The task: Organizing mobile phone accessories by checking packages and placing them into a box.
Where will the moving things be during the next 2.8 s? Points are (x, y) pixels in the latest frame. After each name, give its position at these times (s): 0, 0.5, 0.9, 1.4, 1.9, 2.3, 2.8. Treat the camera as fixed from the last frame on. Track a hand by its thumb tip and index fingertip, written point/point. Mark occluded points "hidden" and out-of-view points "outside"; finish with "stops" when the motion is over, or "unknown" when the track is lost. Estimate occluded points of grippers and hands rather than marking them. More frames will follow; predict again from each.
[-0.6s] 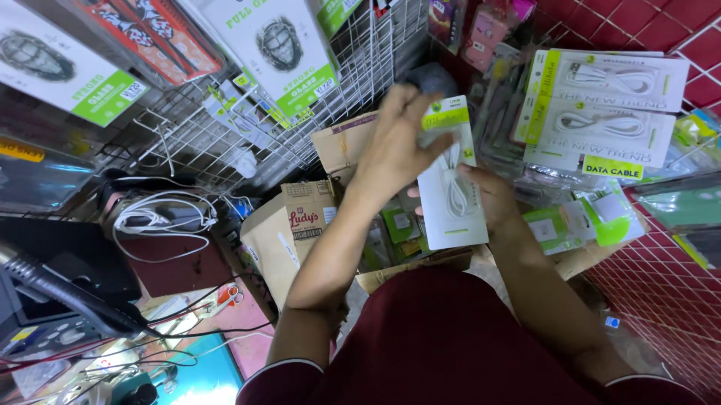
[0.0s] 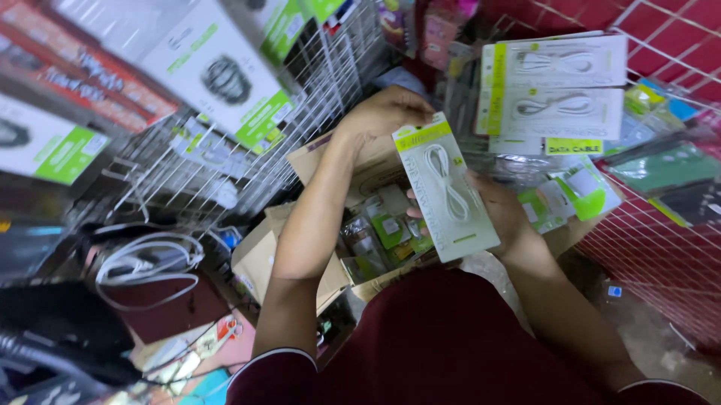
white data cable package with yellow-green header: (446, 189) (556, 111) (575, 109) (575, 106) (592, 91) (592, 91) hidden
left hand: (431, 122)/(435, 121) (550, 40)/(552, 42) (584, 40)/(586, 37) (590, 40)/(591, 32) outside/(574, 2) (431, 65)/(430, 55) (387, 224)/(387, 220)
right hand: (471, 173)/(426, 170) (623, 182)/(600, 156) (645, 151)/(636, 130) (633, 152)/(628, 131) (657, 159)/(689, 139) (501, 196)/(516, 156) (398, 236)/(398, 226)

